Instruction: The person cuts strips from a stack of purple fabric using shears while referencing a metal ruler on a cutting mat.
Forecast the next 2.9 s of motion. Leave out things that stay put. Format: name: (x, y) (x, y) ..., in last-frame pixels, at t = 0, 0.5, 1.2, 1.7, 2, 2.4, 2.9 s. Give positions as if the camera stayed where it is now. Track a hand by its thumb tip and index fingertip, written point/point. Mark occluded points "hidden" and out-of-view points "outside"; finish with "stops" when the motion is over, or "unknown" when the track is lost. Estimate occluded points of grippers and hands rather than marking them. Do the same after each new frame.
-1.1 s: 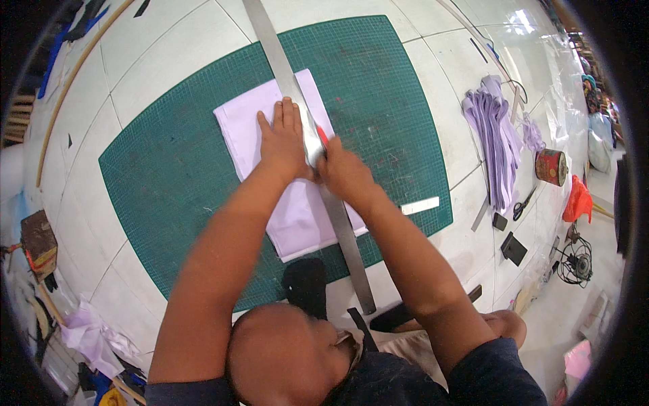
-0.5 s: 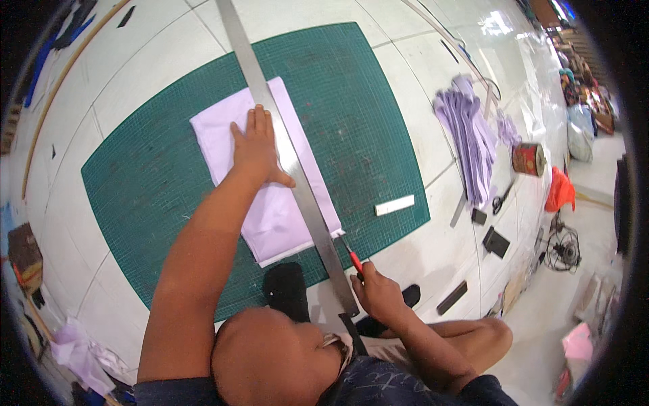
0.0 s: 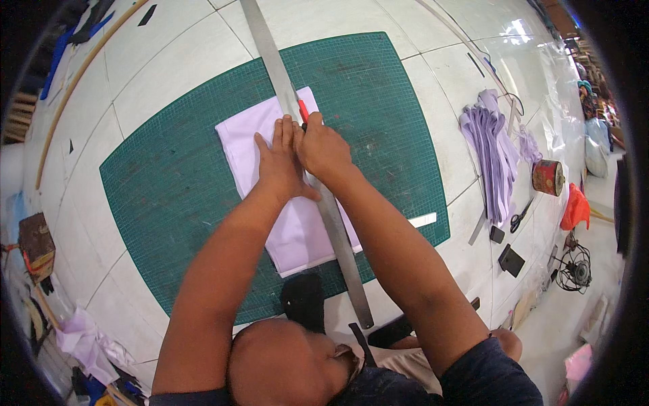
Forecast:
red utility knife: (303, 111) (303, 109) (366, 284) (398, 254) (402, 240) (434, 155) (512, 211)
lilac fabric strip: (342, 208) (342, 208) (342, 208) (360, 186) (422, 187) (579, 242) (533, 179)
left hand: (312, 200)/(296, 126) (311, 200)/(295, 125) (309, 196)/(288, 119) (298, 95)/(285, 82) (344, 80)/(333, 76) (509, 150)/(499, 136) (524, 112)/(516, 104)
right hand: (296, 127)/(315, 130) (297, 127)/(313, 126) (366, 298)/(378, 295) (388, 272)/(398, 273) (381, 254)/(395, 246) (402, 161)/(428, 153) (495, 213)/(508, 215)

